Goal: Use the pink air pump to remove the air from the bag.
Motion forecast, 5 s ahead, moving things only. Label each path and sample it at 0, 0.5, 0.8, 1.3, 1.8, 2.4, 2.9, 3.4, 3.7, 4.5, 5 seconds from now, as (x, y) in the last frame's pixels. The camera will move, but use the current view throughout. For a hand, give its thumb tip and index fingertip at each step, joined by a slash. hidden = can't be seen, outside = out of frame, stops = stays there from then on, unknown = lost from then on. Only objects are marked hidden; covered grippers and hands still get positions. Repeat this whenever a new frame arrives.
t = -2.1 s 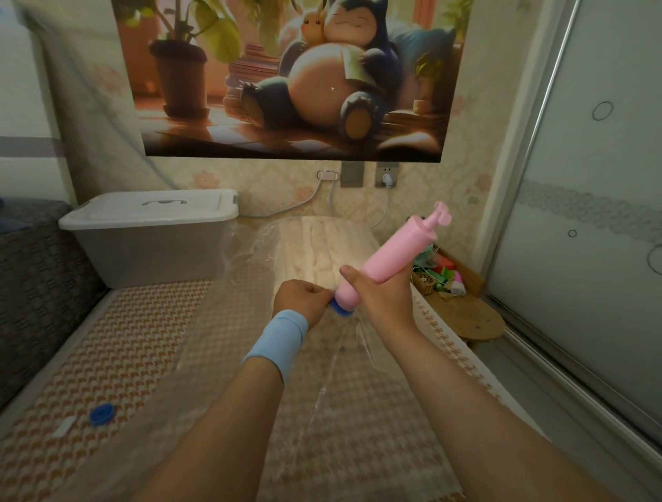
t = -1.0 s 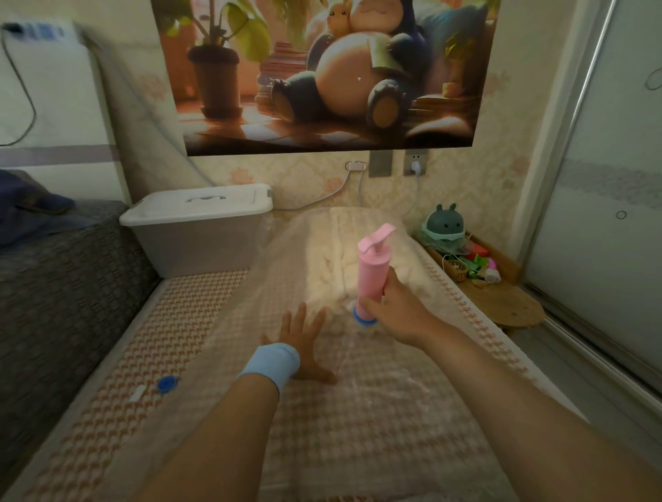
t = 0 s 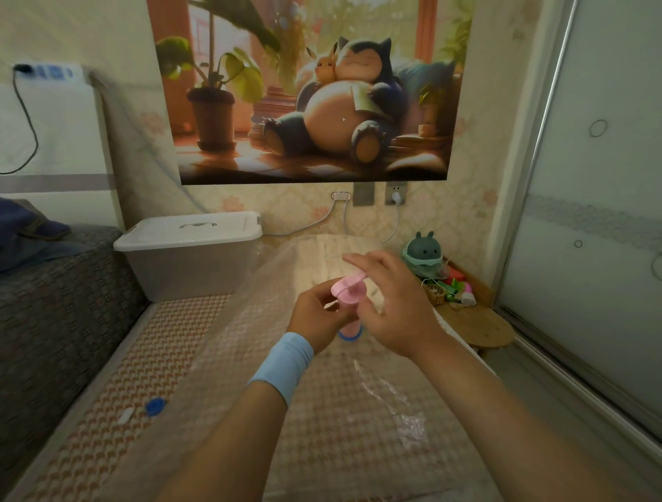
left hand: (359, 310)/(356, 285) (375, 306)/(366, 278) (361, 303)/(360, 283) (359, 309)/(360, 287) (358, 308)/(360, 286) (355, 306)/(357, 286) (351, 308)/(353, 286) (352, 307)/(354, 287) (366, 312)/(358, 287) (353, 309)/(354, 289) (353, 309)/(354, 289)
right hand: (363, 295)/(348, 256) (369, 227)/(368, 210) (358, 289)/(340, 272) (354, 294)/(342, 286) (354, 285)/(338, 273) (350, 287)/(335, 279) (346, 287)/(329, 280) (346, 291)/(329, 282) (364, 221)/(344, 200) (345, 282)/(326, 269) (345, 284)/(327, 276)

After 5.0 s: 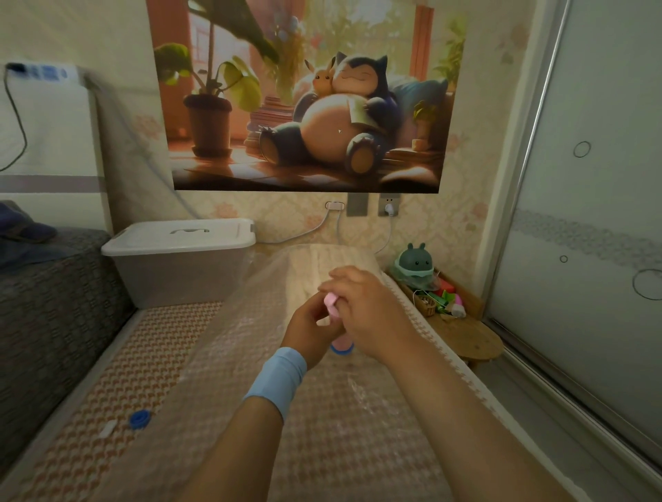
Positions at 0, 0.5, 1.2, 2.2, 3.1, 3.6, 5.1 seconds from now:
pink air pump: (335, 316) (331, 317) (323, 303) (316, 298) (318, 300) (316, 304) (312, 303)
left hand: (346, 320)/(348, 301) (327, 319)/(334, 292) (296, 239)/(298, 238) (301, 266)/(310, 258) (301, 270)/(311, 262) (284, 254)/(294, 244) (253, 220)/(258, 207)
right hand: (339, 295)/(321, 287) (333, 302)/(315, 279) (307, 312)/(311, 286) (303, 312)/(310, 285) (305, 315)/(311, 290) (303, 321)/(309, 293) (302, 320)/(309, 291)

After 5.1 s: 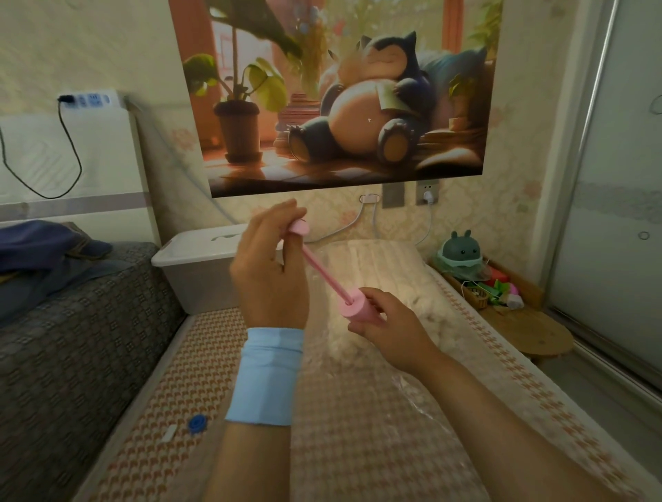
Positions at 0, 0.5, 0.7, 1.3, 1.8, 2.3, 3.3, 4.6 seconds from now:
left hand: (292, 224)/(296, 209) (289, 221)/(296, 208) (333, 274)/(343, 263) (345, 293)/(354, 284) (346, 293)/(354, 287) (338, 280)/(346, 272) (310, 253)/(316, 241) (349, 295)/(356, 286)

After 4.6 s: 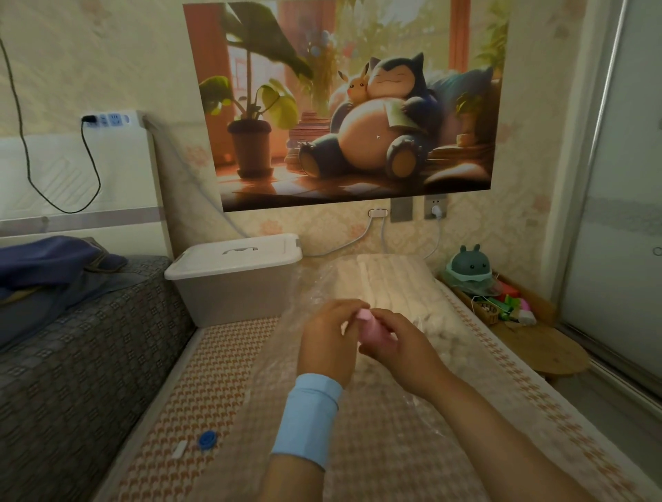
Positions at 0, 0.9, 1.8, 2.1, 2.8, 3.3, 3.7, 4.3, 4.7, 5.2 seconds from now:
left hand: (362, 312)/(370, 303) (329, 277)/(335, 260) (330, 270)/(332, 255) (356, 313)/(364, 301) (352, 313)/(361, 296) (357, 323)/(367, 311) (325, 277)/(332, 263) (349, 304)/(358, 292) (309, 246)/(312, 231) (365, 338)/(371, 280)
right hand: (358, 344)/(361, 314) (361, 345)/(364, 314) (362, 341)/(366, 311) (358, 345)/(362, 317) (357, 346)/(360, 315) (355, 347)/(360, 317) (361, 346)/(365, 314) (359, 345)/(364, 316) (364, 345)/(368, 312) (375, 336)/(379, 309)

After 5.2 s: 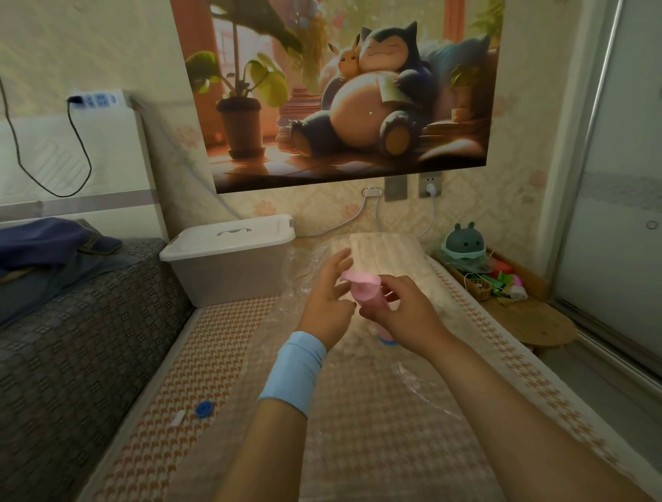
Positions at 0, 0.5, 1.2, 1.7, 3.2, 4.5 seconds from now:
pink air pump: (370, 300) (399, 303) stops
left hand: (349, 309)/(354, 254) (412, 307)/(408, 289) (416, 312)/(408, 291) stops
right hand: (360, 308)/(364, 282) (395, 285)/(399, 262) (409, 287)/(393, 284) (416, 286)/(394, 272) (424, 266)/(401, 252) (415, 256)/(393, 241)

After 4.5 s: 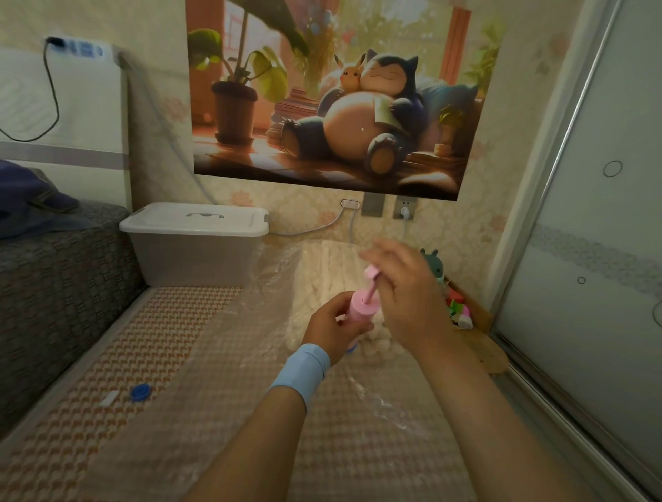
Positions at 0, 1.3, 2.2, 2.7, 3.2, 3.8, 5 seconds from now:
right hand: (382, 268)/(365, 251) (401, 251)/(387, 230) (407, 250)/(386, 234) (391, 269)/(371, 259) (375, 285)/(358, 279) (384, 261)/(370, 245) (410, 231)/(395, 206)

